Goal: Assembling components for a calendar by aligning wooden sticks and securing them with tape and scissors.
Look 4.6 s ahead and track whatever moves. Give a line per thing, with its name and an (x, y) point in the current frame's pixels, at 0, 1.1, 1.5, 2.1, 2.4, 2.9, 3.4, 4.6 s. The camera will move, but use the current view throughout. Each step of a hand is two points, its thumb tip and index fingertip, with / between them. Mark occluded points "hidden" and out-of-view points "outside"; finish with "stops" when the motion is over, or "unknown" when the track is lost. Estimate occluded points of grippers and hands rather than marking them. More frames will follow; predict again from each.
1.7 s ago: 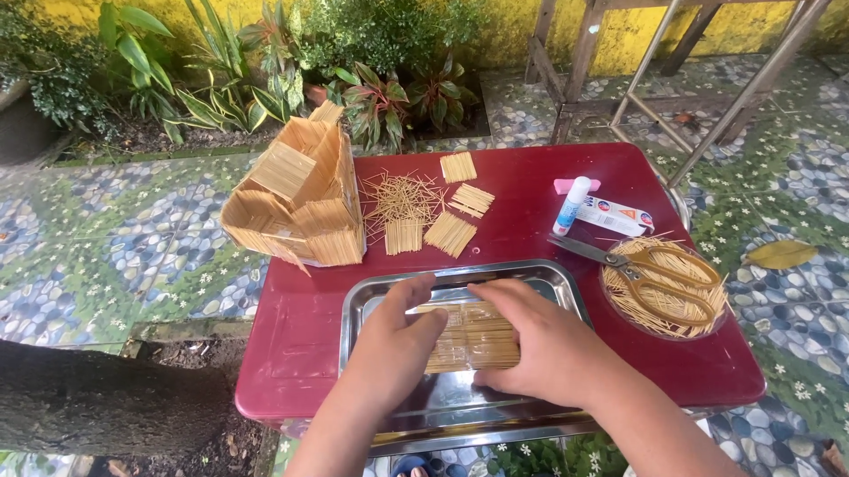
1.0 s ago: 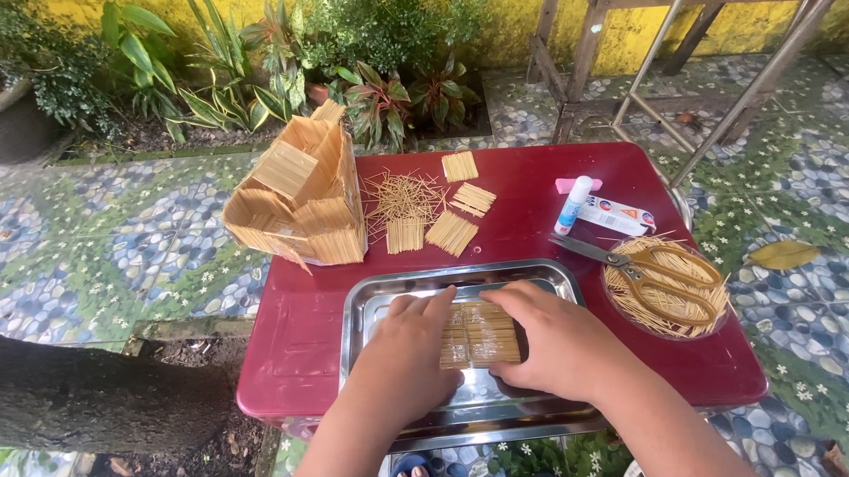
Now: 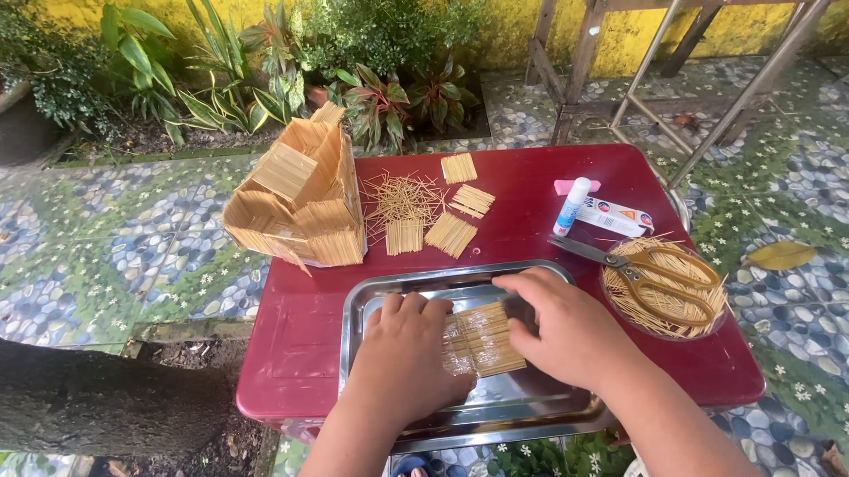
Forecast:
taped wooden stick mat: (471, 342) (471, 346) (477, 346) (461, 358) stops
small clear tape roll: hidden hidden hidden (388, 329) (383, 340) (446, 322) (471, 312) (468, 309)
left hand: (469, 377)/(447, 316) (461, 384)/(466, 324) (462, 381)/(466, 323) (403, 322)/(410, 279) (384, 360)/(393, 312) (452, 340)/(449, 269) (472, 329)/(472, 302) (467, 308)/(462, 314)
right hand: (516, 325)/(497, 283) (652, 247)/(625, 216) (651, 231)/(641, 211) (617, 234)/(612, 218) (573, 260)/(559, 252) (485, 332)/(469, 283) (478, 324)/(470, 302) (477, 324)/(470, 292)

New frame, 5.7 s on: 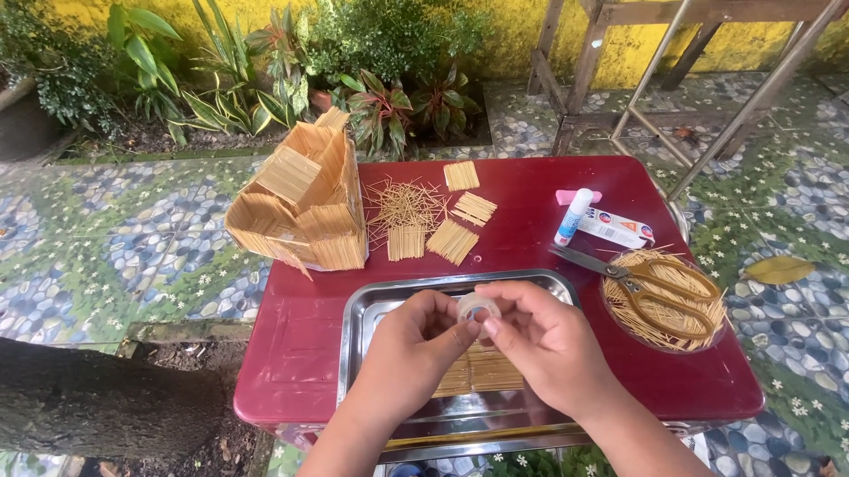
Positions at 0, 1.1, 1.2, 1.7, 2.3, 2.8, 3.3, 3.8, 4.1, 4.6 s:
left hand: (477, 322)/(468, 327) (473, 314)/(471, 321) (474, 316)/(473, 322) (469, 312)/(468, 320) (493, 336)/(471, 304) (472, 312)/(478, 354) (457, 306)/(475, 325) (467, 310)/(475, 315) stops
right hand: (487, 326)/(475, 294) (474, 340)/(468, 306) (471, 347)/(464, 301) (473, 347)/(472, 305) (475, 349)/(475, 293) (468, 349)/(471, 293) (460, 365)/(466, 298) (463, 357)/(474, 305) stops

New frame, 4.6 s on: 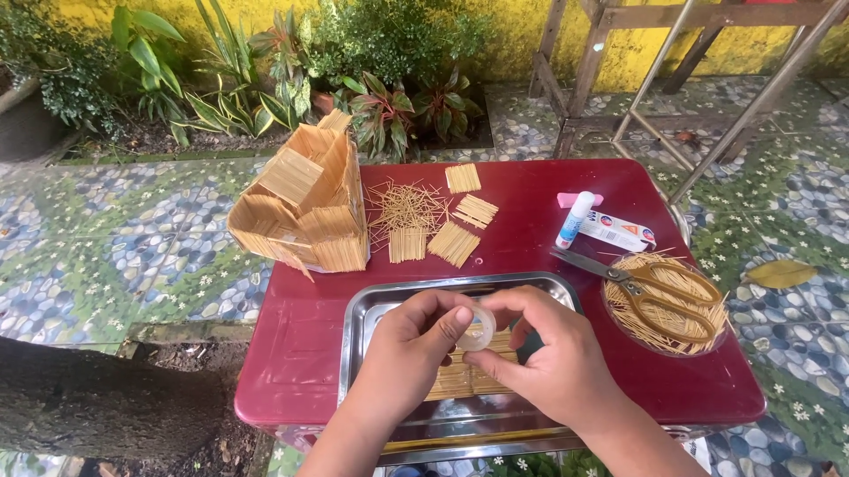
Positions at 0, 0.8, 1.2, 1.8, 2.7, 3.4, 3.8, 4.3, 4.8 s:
right hand: (468, 359)/(481, 310) (465, 362)/(482, 320) (464, 369)/(493, 343) (462, 368)/(504, 349) (465, 375)/(500, 347) (463, 372)/(496, 347) (466, 371)/(497, 344) (465, 370)/(491, 337) (465, 367)/(492, 329)

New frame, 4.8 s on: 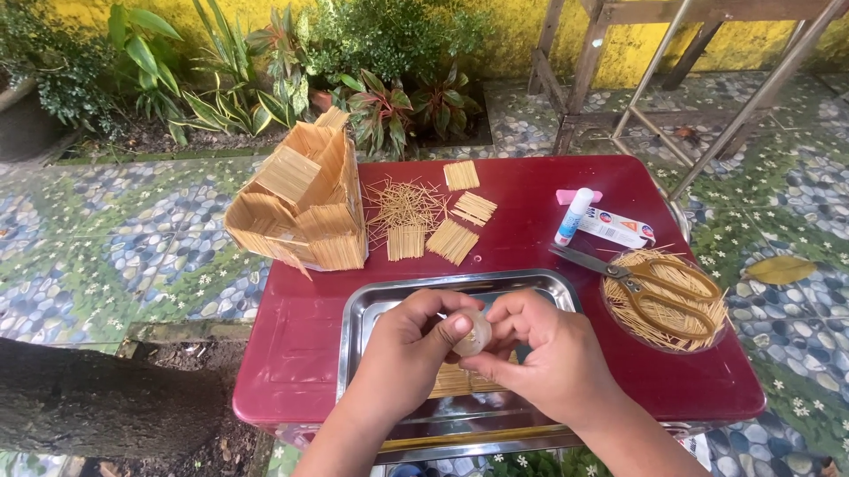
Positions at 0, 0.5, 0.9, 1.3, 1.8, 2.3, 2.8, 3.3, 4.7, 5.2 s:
right hand: (462, 366)/(489, 327) (461, 365)/(490, 345) (463, 365)/(480, 331) (464, 359)/(491, 353) (461, 358)/(493, 364) (463, 366)/(477, 343) (469, 361)/(476, 334) (466, 363)/(478, 330) (460, 358)/(487, 363) (462, 365)/(481, 334)

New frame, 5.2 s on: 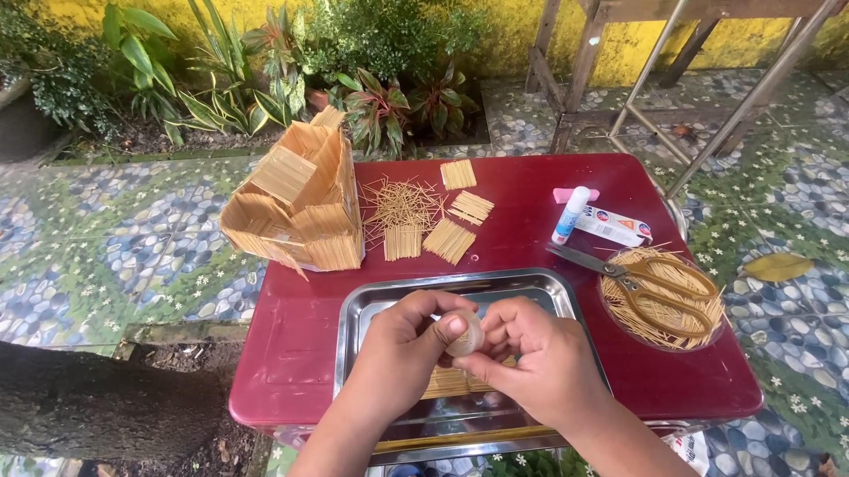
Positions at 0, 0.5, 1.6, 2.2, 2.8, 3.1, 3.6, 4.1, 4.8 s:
small clear tape roll: (462, 333) (464, 331) (481, 307) (475, 314) (482, 311) (481, 312) (475, 320) (481, 322) (485, 321)
left hand: (463, 316)/(471, 311) (463, 316)/(471, 310) (467, 322)/(465, 323) (456, 325)/(452, 342) (459, 320)/(459, 331) (462, 319)/(457, 333) (450, 334)/(446, 345) (453, 338)/(451, 346) (462, 322)/(462, 339)
right hand: (459, 364)/(478, 333) (462, 362)/(484, 330) (488, 321)/(494, 303) (485, 325)/(485, 312) (487, 320)/(491, 305) (485, 322)/(490, 308) (480, 327)/(485, 317) (474, 331)/(481, 313) (483, 327)/(482, 310)

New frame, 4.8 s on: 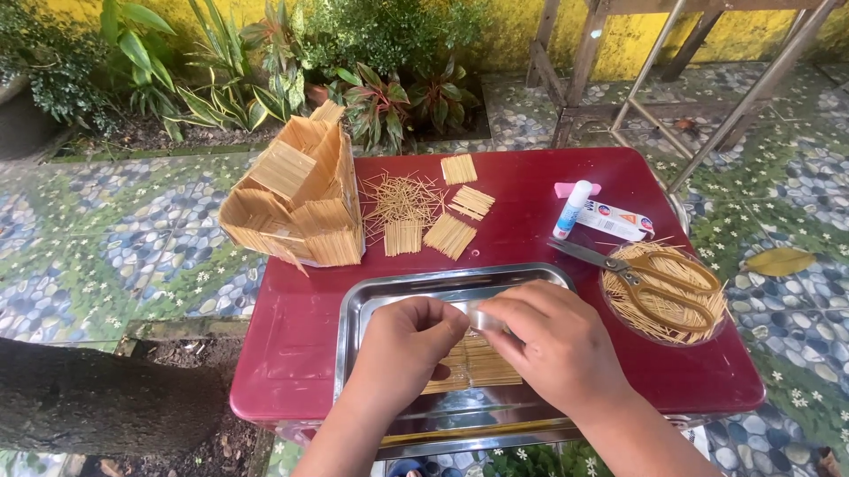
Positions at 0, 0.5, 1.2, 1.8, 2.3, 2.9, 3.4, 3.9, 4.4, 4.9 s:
small clear tape roll: (486, 317) (478, 321) (482, 321) (488, 319) (488, 322) (485, 326) (511, 320) (520, 324) (517, 330) (516, 332)
left hand: (463, 318)/(462, 334) (458, 325)/(454, 339) (457, 322)/(454, 338) (462, 316)/(459, 333) (464, 317)/(462, 336) (453, 317)/(446, 343) (402, 331)/(405, 336) (409, 340)/(405, 344) (417, 344)/(406, 344) (417, 348)/(408, 346)
right hand: (484, 322)/(482, 306) (476, 325)/(477, 312) (482, 324)/(483, 313) (480, 327)/(482, 310) (482, 328)/(479, 312) (484, 333)/(488, 324) (517, 328)/(520, 324) (525, 329)/(530, 326) (520, 336)/(526, 334) (520, 339)/(527, 338)

